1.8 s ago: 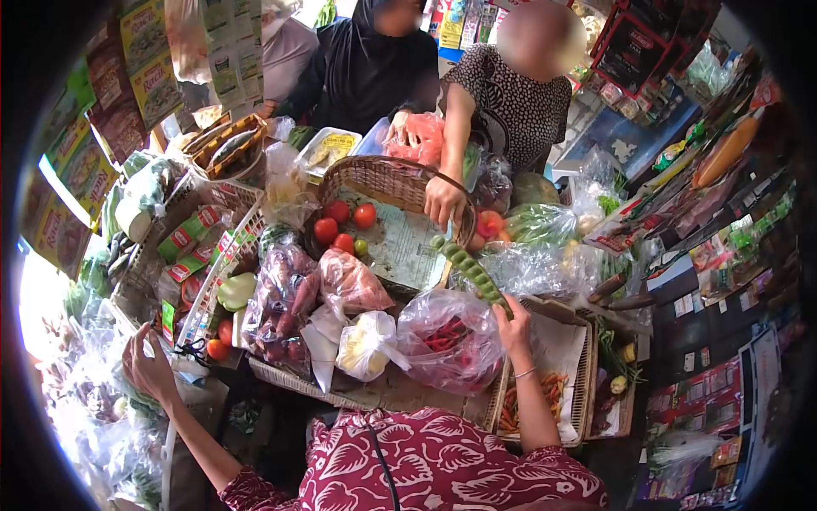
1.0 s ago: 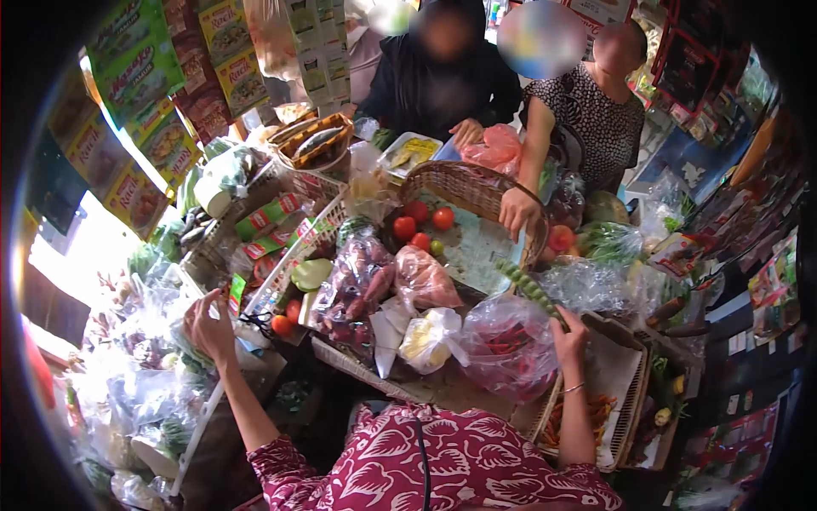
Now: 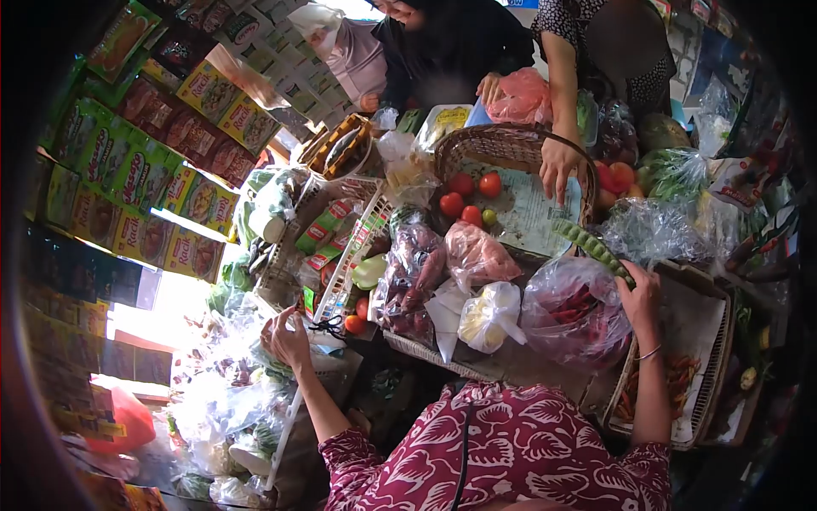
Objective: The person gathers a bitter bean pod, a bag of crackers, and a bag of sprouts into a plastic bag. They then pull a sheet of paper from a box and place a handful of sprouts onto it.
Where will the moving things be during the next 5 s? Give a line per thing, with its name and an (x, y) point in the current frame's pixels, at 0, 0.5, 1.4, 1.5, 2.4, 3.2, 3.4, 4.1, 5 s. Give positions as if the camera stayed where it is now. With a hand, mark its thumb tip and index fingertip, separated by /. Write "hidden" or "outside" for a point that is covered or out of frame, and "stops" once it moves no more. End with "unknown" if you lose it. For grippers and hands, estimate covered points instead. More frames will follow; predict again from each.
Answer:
green bitter bean pod: (594, 248) (608, 218) (584, 252) (586, 248) (580, 251) (584, 251) (582, 255) (574, 228) (574, 249)
right hand: (623, 274)/(627, 256) (640, 266)/(643, 248) (616, 273)/(620, 260) (614, 273)/(620, 260) (610, 275)/(614, 262) (610, 278)/(616, 265) (611, 278)/(617, 266) (606, 271)/(607, 260) (600, 275)/(603, 265)

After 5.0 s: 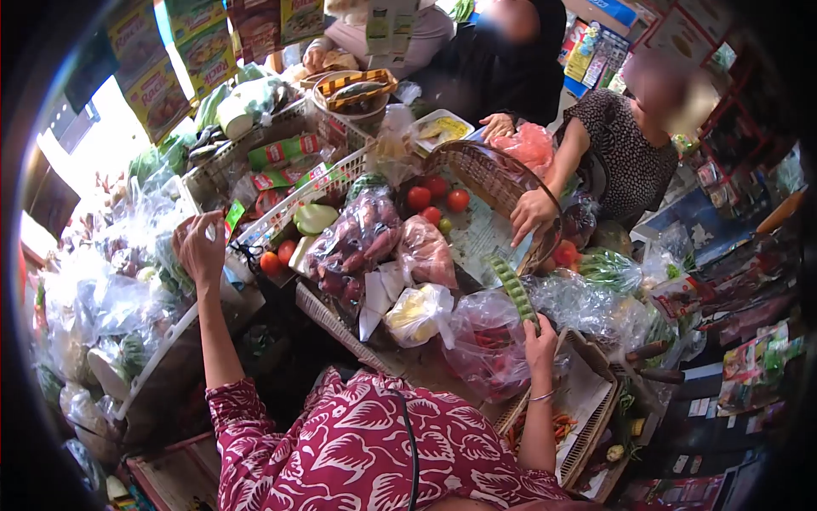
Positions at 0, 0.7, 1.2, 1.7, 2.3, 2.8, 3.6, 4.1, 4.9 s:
green bitter bean pod: (514, 289) (511, 290) (516, 286) (513, 279) (508, 271) (491, 282) (498, 278) (492, 285) (490, 282)
left hand: (220, 218)/(217, 211) (222, 217)/(217, 211) (219, 217)/(215, 209) (221, 218)/(218, 208) (219, 215)/(215, 209) (218, 216)/(214, 210) (221, 214)/(217, 208) (218, 217)/(216, 211) (295, 192)/(289, 201)
right hand: (529, 318)/(532, 312) (530, 319)/(535, 313) (530, 312)/(533, 314) (528, 310)/(531, 311) (524, 308)/(525, 308) (517, 309)/(520, 308) (520, 308)/(522, 309) (514, 308)/(517, 308) (512, 310)/(517, 310)

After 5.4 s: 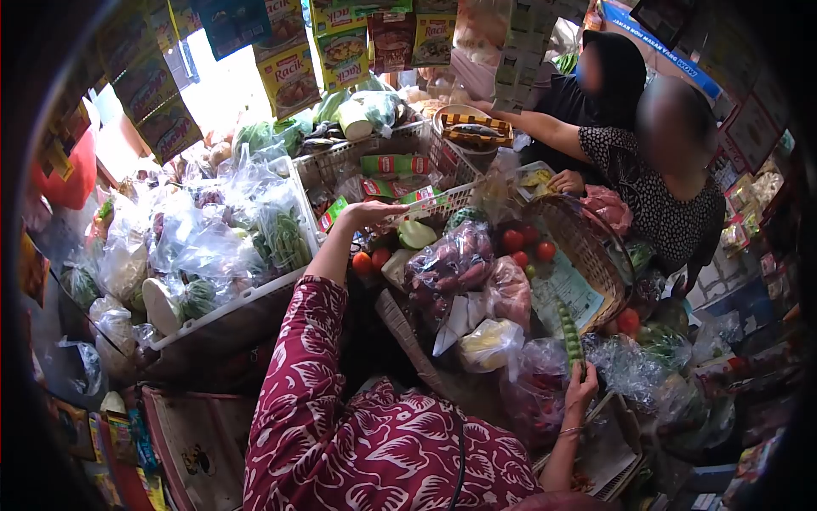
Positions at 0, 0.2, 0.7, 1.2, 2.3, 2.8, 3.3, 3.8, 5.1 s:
clear bag of crackers: hidden hidden hidden hidden (652, 179) (652, 179) (652, 179) (552, 340) (557, 338)
right hand: (578, 359)/(580, 360) (579, 359)/(581, 361) (578, 362)/(580, 363) (579, 360)/(581, 362) (578, 361)/(581, 362) (619, 373)/(620, 361) (598, 393)/(599, 383) (613, 380)/(611, 361) (583, 386)/(586, 359)

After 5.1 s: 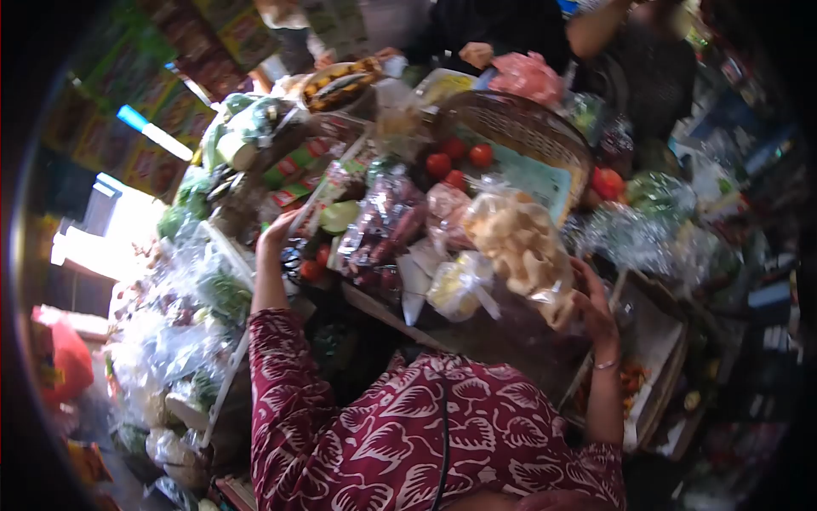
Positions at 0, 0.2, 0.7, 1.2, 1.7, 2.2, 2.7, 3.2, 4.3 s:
green bitter bean pod: (538, 232) (538, 232) (538, 232) (538, 232) (538, 232) (538, 232) (539, 230) (596, 206) (607, 187)
clear bag of crackers: (521, 252) (516, 255) (511, 257) (515, 259) (598, 243) (615, 205) (604, 211) stops
right hand: (574, 293)/(571, 256) (552, 312)/(563, 255) (541, 308)/(555, 238) (544, 300)/(551, 235) (623, 297)/(600, 283) (643, 214)/(629, 207) (570, 265)/(569, 251) (610, 266)/(614, 246) (620, 235)/(620, 210)

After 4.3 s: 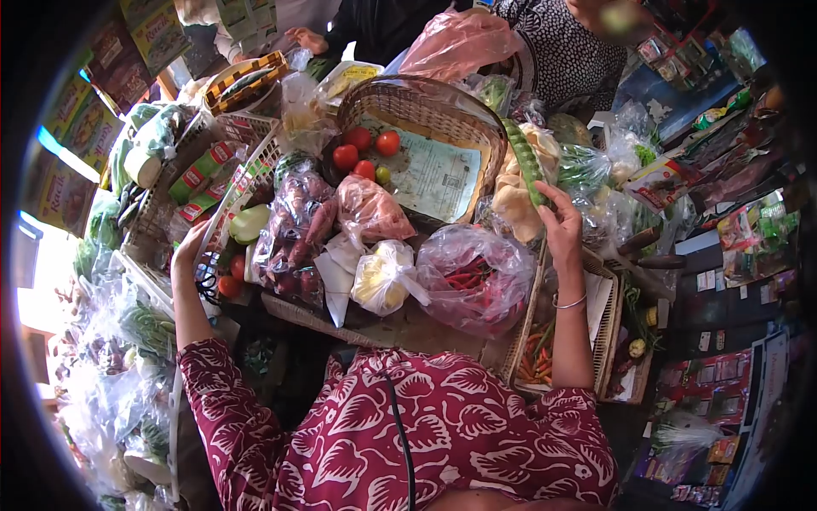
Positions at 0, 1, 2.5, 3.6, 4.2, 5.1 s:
plastic bag of red chilies: (474, 280) (475, 282) (466, 263) stops
left hand: (214, 214)/(220, 219) (214, 216)/(222, 222) (212, 213)/(215, 217) (223, 204)/(226, 211) (222, 195)/(224, 194) (228, 199)/(231, 193)
right hand: (543, 206)/(540, 182) (453, 268)/(448, 260) (550, 290)/(545, 281) (584, 305)/(588, 301) (538, 333)/(544, 320) (533, 325)/(543, 299)

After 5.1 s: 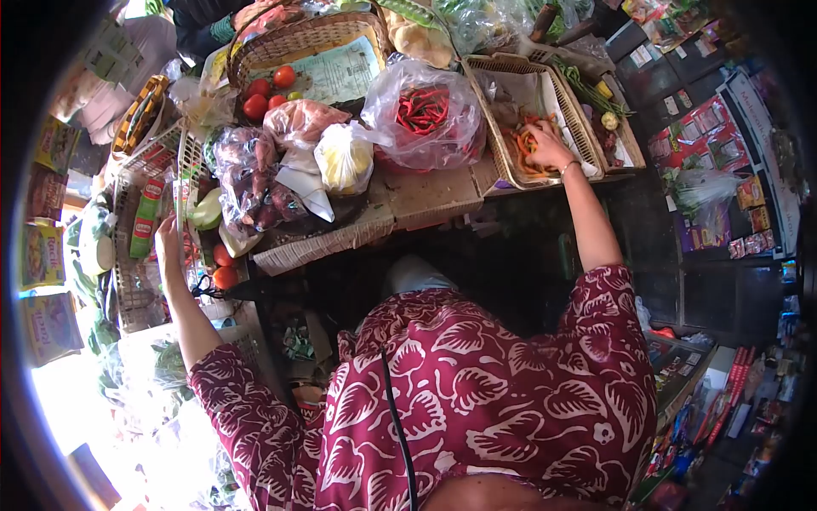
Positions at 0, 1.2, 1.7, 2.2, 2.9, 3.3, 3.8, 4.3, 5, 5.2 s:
left hand: (176, 214)/(176, 210) (177, 212)/(178, 210) (174, 214)/(173, 212) (173, 215)/(174, 212) (172, 205)/(178, 202) (173, 204)/(180, 201) (184, 194)/(180, 198) stops
right hand: (530, 155)/(525, 125) (546, 116)/(549, 114) (530, 135)/(532, 125) (555, 125)/(556, 120) (525, 142)/(522, 121) (544, 133)/(553, 128) (537, 125)/(538, 115) (521, 133)/(519, 119) (527, 147)/(532, 123) (541, 134)/(544, 122)

